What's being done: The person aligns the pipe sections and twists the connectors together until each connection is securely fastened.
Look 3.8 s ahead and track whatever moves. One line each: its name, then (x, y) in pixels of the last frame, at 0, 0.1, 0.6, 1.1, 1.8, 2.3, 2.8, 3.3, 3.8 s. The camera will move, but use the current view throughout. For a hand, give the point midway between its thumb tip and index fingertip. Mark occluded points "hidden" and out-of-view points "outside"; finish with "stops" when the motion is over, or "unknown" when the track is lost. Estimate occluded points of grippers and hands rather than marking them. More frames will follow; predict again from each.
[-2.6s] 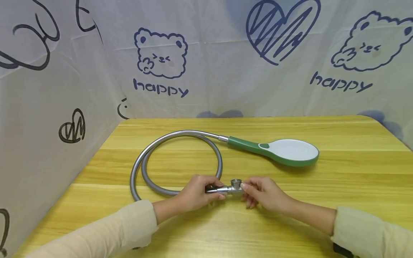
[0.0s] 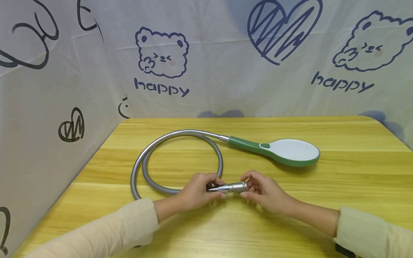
chrome T-shaped valve connector: (237, 187) (237, 187) (238, 188) (239, 191) (238, 190) (240, 192) (244, 191) stops
left hand: (223, 189) (223, 189) (223, 189) (223, 191) (224, 190) (225, 191) (230, 189) stops

